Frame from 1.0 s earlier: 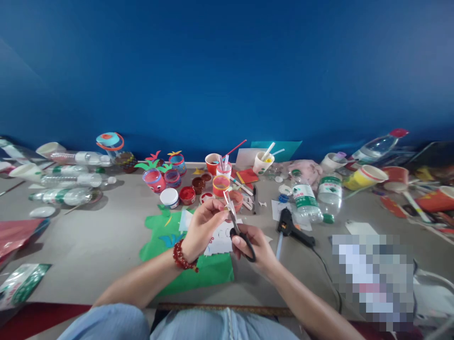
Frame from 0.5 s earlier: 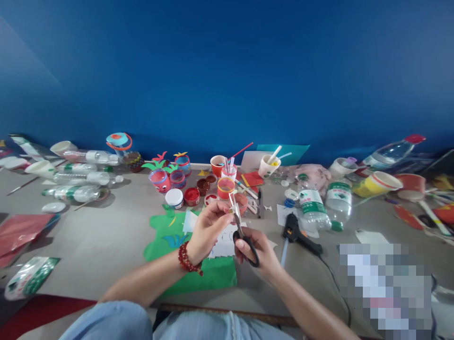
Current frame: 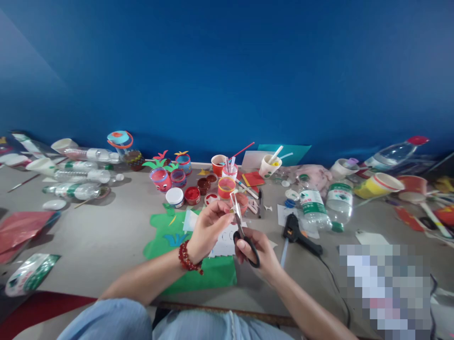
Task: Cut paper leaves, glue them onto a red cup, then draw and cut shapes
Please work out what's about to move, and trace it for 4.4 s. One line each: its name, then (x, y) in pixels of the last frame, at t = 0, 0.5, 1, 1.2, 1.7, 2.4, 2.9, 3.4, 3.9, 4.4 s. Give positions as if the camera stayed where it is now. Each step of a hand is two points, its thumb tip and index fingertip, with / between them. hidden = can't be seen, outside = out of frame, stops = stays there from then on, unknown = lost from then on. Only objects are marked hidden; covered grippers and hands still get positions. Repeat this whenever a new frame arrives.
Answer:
black-handled scissors: (240, 230) (241, 230) (242, 230) (243, 231) (245, 231) stops
right hand: (237, 241)/(240, 249) (237, 241)/(242, 250) (239, 243)/(245, 249) (240, 244)/(247, 249) (242, 244)/(251, 249) (243, 246)/(253, 248) (244, 246)/(256, 247) (246, 246)/(260, 246) (244, 247)/(253, 248) (243, 247)/(254, 248)

